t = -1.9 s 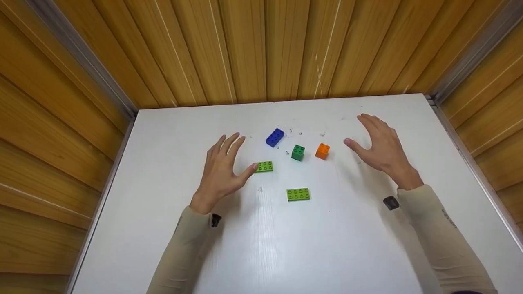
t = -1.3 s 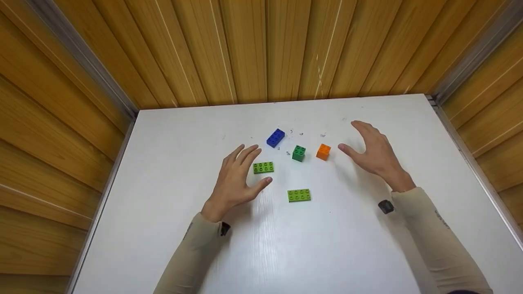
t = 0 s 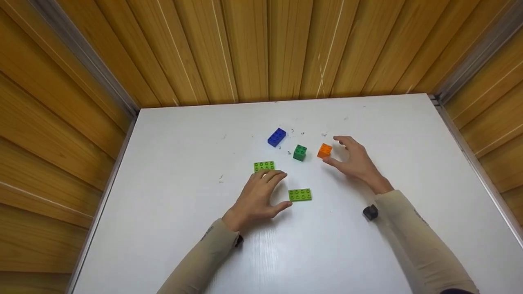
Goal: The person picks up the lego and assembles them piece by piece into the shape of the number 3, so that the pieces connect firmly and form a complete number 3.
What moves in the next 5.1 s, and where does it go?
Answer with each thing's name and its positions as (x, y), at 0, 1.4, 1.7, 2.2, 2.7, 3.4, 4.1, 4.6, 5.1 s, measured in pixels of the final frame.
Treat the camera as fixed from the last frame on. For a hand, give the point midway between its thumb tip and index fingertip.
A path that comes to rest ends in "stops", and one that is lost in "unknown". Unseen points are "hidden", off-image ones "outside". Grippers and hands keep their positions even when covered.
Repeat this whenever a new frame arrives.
lime green flat lego plate: (300, 194) (300, 194) (299, 194) (296, 191) (292, 187) stops
orange square lego brick: (324, 151) (324, 151) (324, 151) (326, 152) (323, 152) (319, 157) (313, 162) (309, 165) (305, 172)
right hand: (333, 151) (329, 154) (330, 154) (331, 153) (328, 155) (324, 160) (316, 165) (312, 169) (308, 175)

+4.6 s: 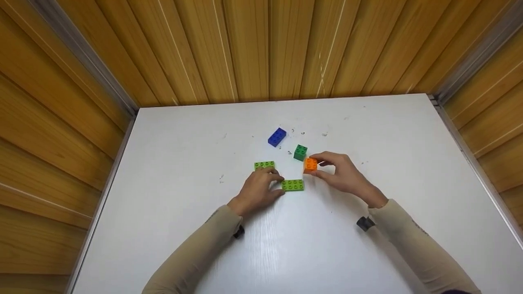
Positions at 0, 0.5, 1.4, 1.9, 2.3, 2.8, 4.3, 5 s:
orange square lego brick: (310, 166) (306, 172) (301, 176) (299, 179) stops
right hand: (313, 169) (309, 175) (305, 180) (303, 182) stops

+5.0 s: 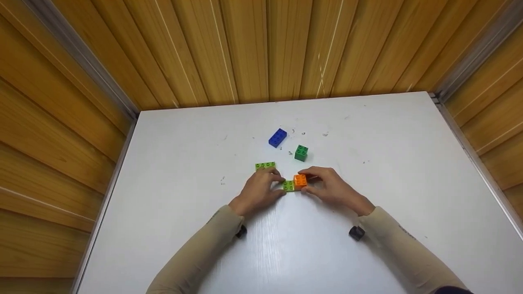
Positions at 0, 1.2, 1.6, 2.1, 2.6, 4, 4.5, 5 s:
left hand: (290, 189) (290, 189) (290, 189) (290, 190) (289, 185) (286, 148) (287, 143) (283, 140)

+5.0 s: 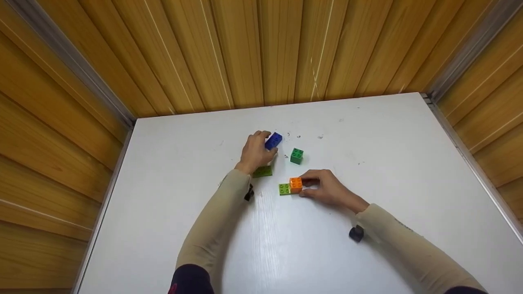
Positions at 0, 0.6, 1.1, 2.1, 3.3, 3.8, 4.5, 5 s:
blue rectangular lego brick: (274, 140) (274, 141) (274, 140) (274, 141) (271, 145) (273, 150) (278, 159) (286, 167)
left hand: (279, 144) (278, 146) (278, 146) (277, 146) (275, 150) (278, 156) (282, 164) (289, 171)

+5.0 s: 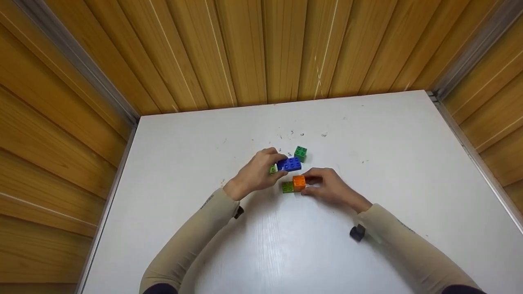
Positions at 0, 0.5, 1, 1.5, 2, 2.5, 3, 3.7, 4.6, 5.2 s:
blue rectangular lego brick: (289, 165) (292, 174) (294, 178) stops
left hand: (292, 169) (296, 179) (297, 182) stops

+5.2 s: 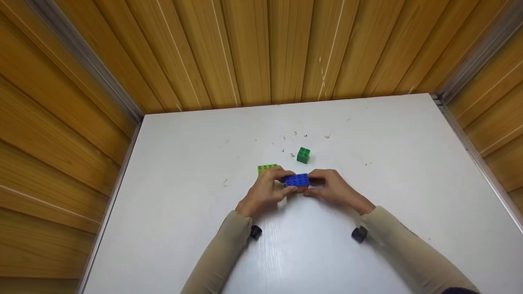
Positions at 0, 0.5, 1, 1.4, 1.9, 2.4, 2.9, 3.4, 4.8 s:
right hand: (307, 190) (306, 187) (307, 184) (308, 183) (313, 176) (315, 168) (314, 160) (311, 158) (308, 157)

